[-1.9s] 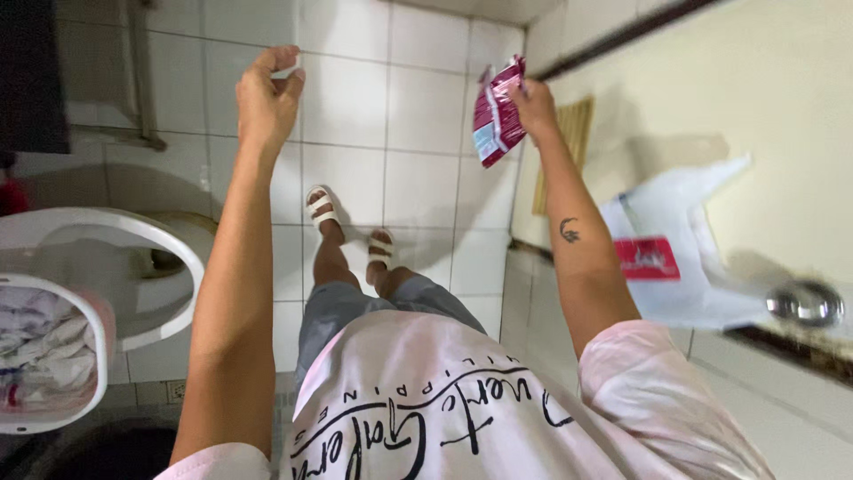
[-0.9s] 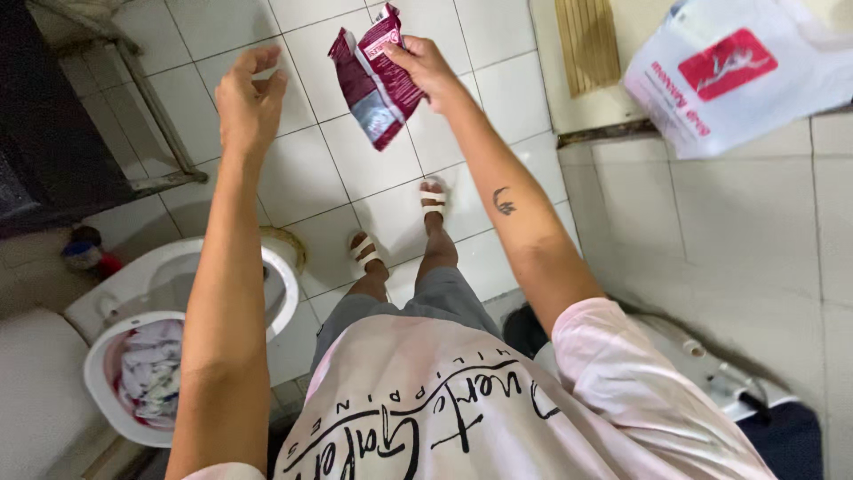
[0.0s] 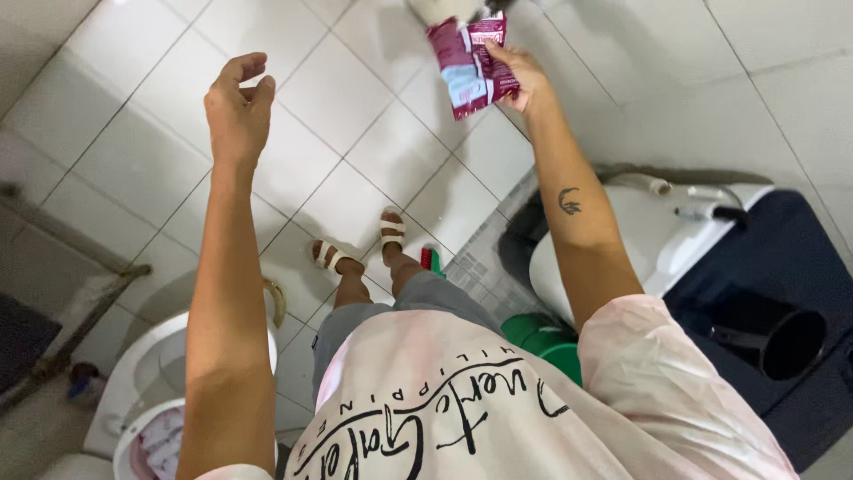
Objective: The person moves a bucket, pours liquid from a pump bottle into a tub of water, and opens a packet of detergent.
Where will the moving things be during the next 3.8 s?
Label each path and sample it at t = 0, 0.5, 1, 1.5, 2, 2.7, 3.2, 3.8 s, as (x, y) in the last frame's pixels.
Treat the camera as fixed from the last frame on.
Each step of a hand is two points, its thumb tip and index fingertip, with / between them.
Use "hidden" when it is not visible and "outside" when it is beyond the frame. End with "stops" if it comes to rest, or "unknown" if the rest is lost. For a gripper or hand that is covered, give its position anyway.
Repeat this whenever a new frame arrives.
maroon detergent packet: (472, 64) (541, 93) (410, 145) (311, 179) (416, 195) (503, 254) (476, 252) (310, 206)
left hand: (267, 81)/(262, 59) (335, 74)/(332, 52) (284, 130)/(280, 109) (216, 198)/(212, 175) (326, 211)/(329, 189) (529, 280)/(545, 274) (497, 288)/(501, 286) (230, 289)/(227, 287)
right hand: (487, 40)/(480, 44) (570, 66)/(561, 71) (426, 131)/(423, 129) (328, 184)/(323, 182) (439, 221)/(439, 216) (557, 324)/(557, 317) (523, 304)/(527, 298) (328, 241)/(328, 226)

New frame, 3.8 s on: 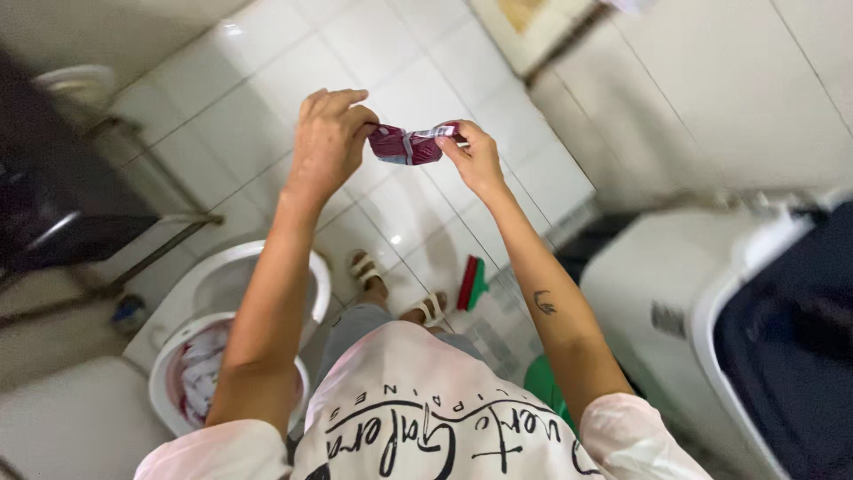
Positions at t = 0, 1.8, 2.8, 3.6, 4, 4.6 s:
maroon detergent packet: (408, 144) outside outside hidden hidden hidden
left hand: (372, 127)/(371, 123) outside outside outside outside (490, 137)/(526, 103)
right hand: (439, 139)/(441, 128) outside (18, 27)/(24, 24) outside (512, 72)/(519, 73) (488, 210)/(506, 213)

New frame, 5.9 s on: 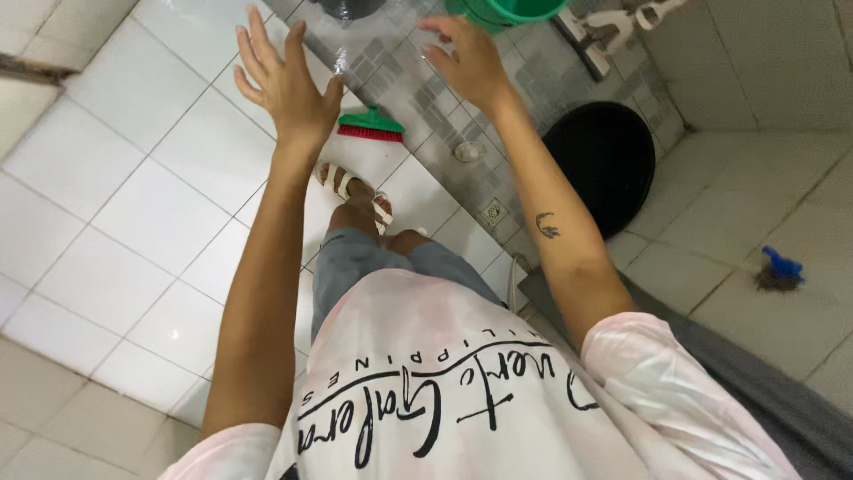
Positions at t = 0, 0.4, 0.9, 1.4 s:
left hand: (341, 86)/(304, 34) (352, 100)/(319, 54) (359, 66)/(333, 29) (327, 78)/(299, 53)
right hand: (427, 54)/(425, 27) (406, 27)/outside unknown

